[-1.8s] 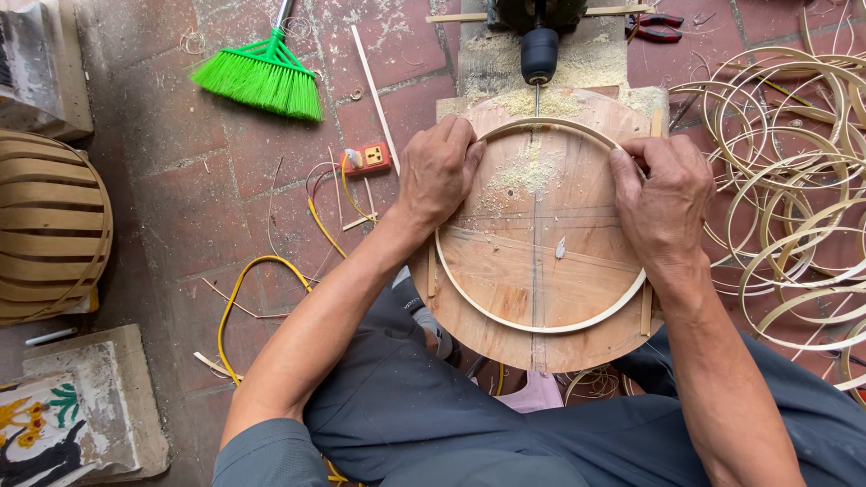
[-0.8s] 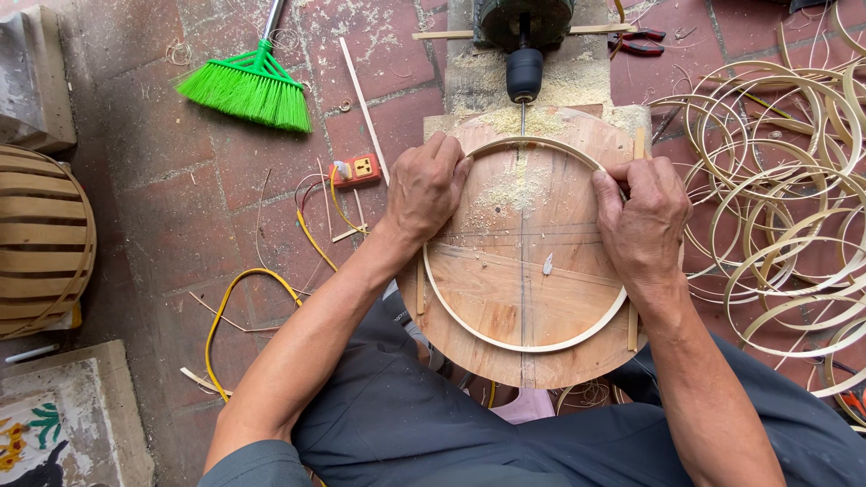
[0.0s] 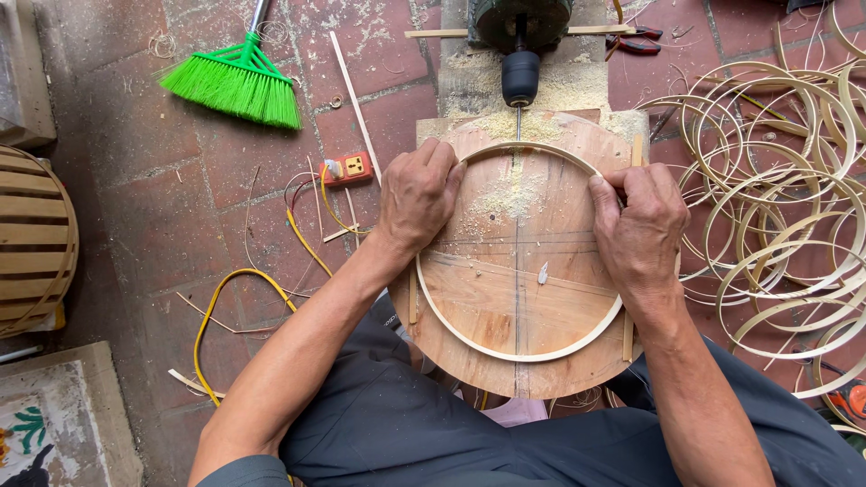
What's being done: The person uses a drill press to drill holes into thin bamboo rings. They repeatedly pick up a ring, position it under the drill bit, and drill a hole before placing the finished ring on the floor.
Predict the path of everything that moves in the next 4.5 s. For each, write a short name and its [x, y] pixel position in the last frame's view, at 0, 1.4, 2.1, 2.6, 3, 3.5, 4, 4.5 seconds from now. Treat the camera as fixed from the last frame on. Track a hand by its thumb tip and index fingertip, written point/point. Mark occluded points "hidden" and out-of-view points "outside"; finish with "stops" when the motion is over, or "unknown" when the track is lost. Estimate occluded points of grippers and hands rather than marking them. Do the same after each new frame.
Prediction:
thin bamboo ring: [521, 250] [522, 310] [636, 306] hidden hidden hidden hidden hidden
thin bamboo ring: hidden hidden hidden outside outside outside [862, 432] [592, 320]
left hand: [464, 165]/[447, 166] [489, 224]/[478, 197] [511, 283]/[533, 199] [348, 209]/[340, 184] [337, 195]/[334, 181] [332, 212]/[329, 198] [404, 224]/[413, 215] [520, 205]/[538, 164]
right hand: [593, 181]/[609, 186] [630, 273]/[633, 242] [832, 299]/[855, 275] [721, 436]/[757, 440] [747, 480]/[741, 485] [665, 432]/[674, 434] outside [751, 288]/[807, 238]

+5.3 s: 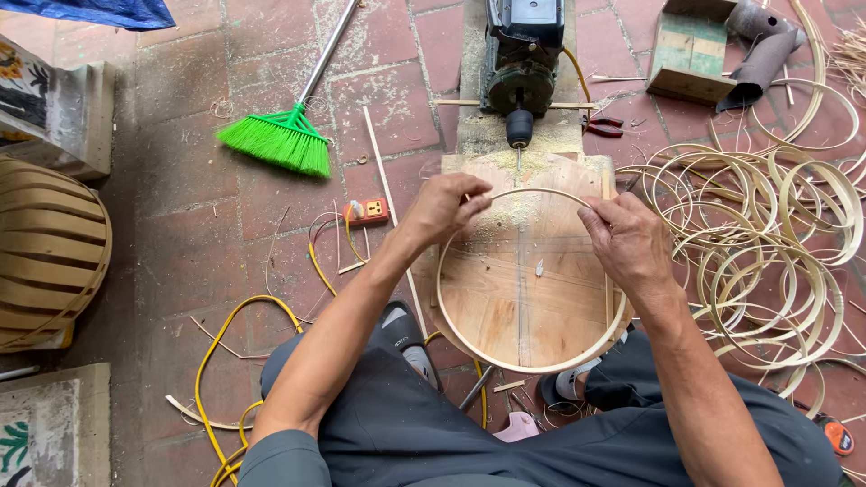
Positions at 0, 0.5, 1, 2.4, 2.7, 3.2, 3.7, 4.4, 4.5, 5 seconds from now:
thin bamboo ring: [532, 279] [523, 259] [520, 260] [523, 266] [540, 280] [527, 261] stops
left hand: [481, 191]/[480, 174] [489, 189]/[477, 180] [493, 192]/[482, 183] [495, 186]/[485, 183] [475, 214]/[461, 203] [482, 195]/[472, 193] stops
right hand: [584, 215]/[587, 201] [584, 202]/[591, 197] [575, 202]/[588, 207] [582, 206]/[590, 213] [606, 244]/[614, 237] [588, 223]/[591, 205] [584, 221]/[592, 221] stops

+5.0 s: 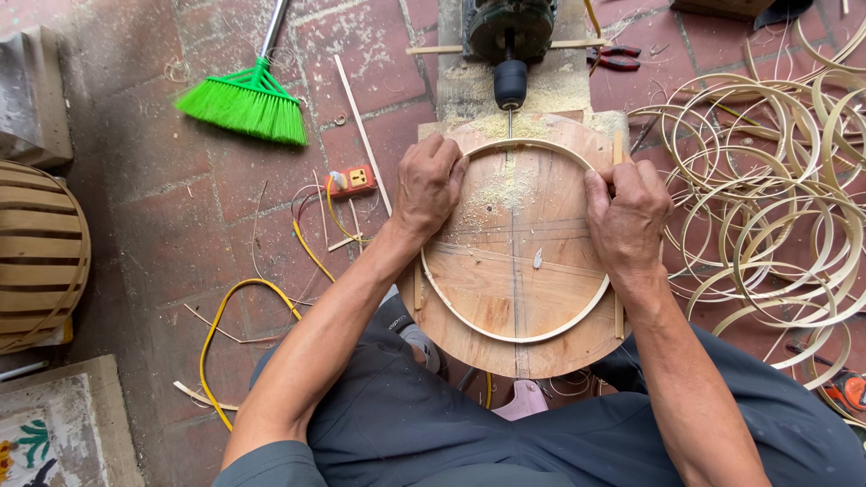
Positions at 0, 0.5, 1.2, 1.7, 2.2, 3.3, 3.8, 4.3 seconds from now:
thin bamboo ring: [516, 239] [515, 224] [534, 251] [520, 242] [515, 240] [519, 240] [518, 250] [516, 255]
left hand: [465, 157]/[453, 162] [470, 135]/[459, 138] [490, 174]/[477, 154] [473, 164]/[459, 162] [465, 163]/[451, 162] [467, 163]/[451, 163] [458, 166]/[445, 166] [493, 166]/[473, 154]
right hand: [590, 176]/[602, 184] [584, 158]/[598, 162] [575, 171]/[573, 149] [591, 179]/[595, 172] [581, 171]/[593, 173] [582, 167]/[595, 173] [589, 188]/[605, 175] [574, 180]/[575, 169]

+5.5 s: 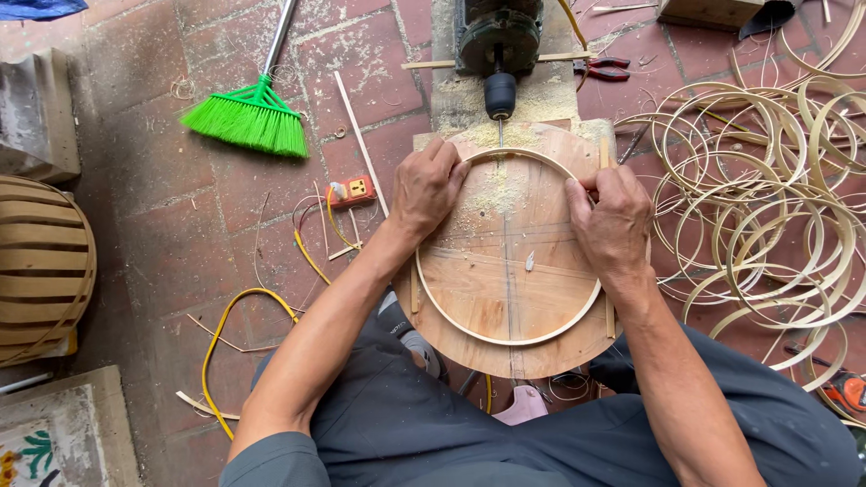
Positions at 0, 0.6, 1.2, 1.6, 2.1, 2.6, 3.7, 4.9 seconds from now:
thin bamboo ring: [509, 246] [510, 247] [506, 244] [503, 225] [523, 240] [824, 341] hidden hidden
left hand: [467, 164]/[450, 166] [467, 165]/[450, 168] [468, 158]/[451, 161] [474, 137]/[453, 138] [472, 160]/[457, 161] [418, 227]/[415, 193] [366, 195]/[363, 193] [758, 382]/[840, 271]
right hand: [572, 185]/[587, 190] [571, 185]/[585, 193] [568, 180]/[583, 188] [563, 161]/[572, 166] [614, 272]/[630, 235] outside outside outside

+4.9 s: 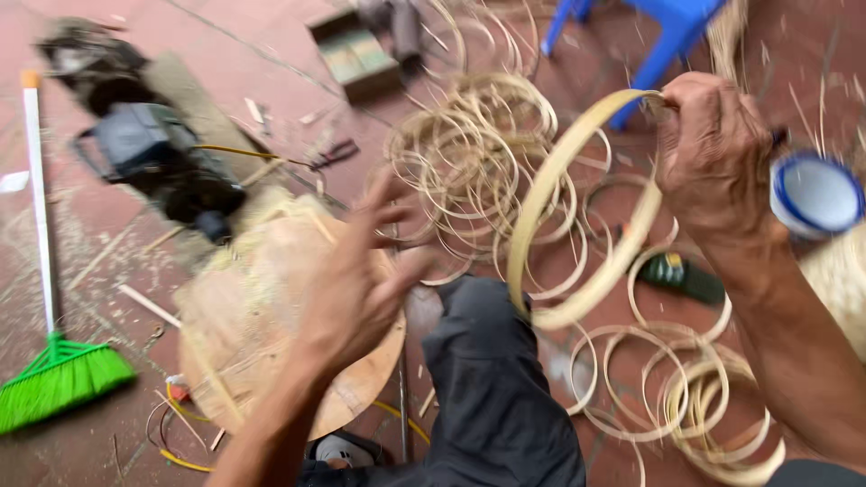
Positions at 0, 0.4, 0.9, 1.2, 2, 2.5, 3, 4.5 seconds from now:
thin bamboo ring: [595, 210] [449, 268] [411, 272] [359, 275] [223, 249] [270, 282] [307, 301] [300, 299]
left hand: [408, 270]/[375, 189] [328, 257]/[307, 213] [302, 290]/[289, 246] [214, 306]/[112, 289] [119, 282]/[118, 269] [168, 294]/[163, 286] [241, 277]/[221, 283] [233, 266]/[218, 270]
right hand: [657, 124]/[670, 114] [403, 161]/[426, 151] [352, 172]/[382, 165] [348, 181]/[336, 158] [338, 220]/[309, 231] [327, 233]/[317, 210] [348, 248]/[355, 229] [284, 231]/[297, 223]

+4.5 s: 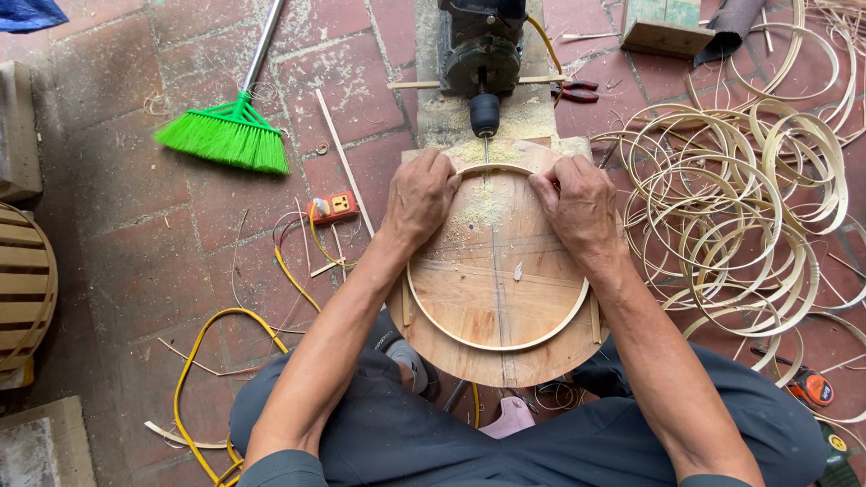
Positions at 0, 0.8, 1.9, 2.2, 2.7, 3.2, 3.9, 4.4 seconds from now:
thin bamboo ring: [498, 256] [497, 251] [502, 269] [501, 267] [502, 265] [503, 263] [502, 253] [519, 274]
left hand: [458, 178]/[446, 175] [459, 171]/[447, 170] [458, 191]/[445, 193] [453, 191]/[442, 197] [451, 192]/[440, 197] [453, 188]/[442, 197] [452, 181]/[442, 186] [450, 204]/[425, 197]
right hand: [531, 180]/[550, 182] [533, 173]/[550, 178] [555, 203]/[562, 198] [551, 199]/[563, 200] [549, 197]/[563, 202] [550, 190]/[565, 195] [548, 185]/[561, 190] [587, 223]/[590, 214]

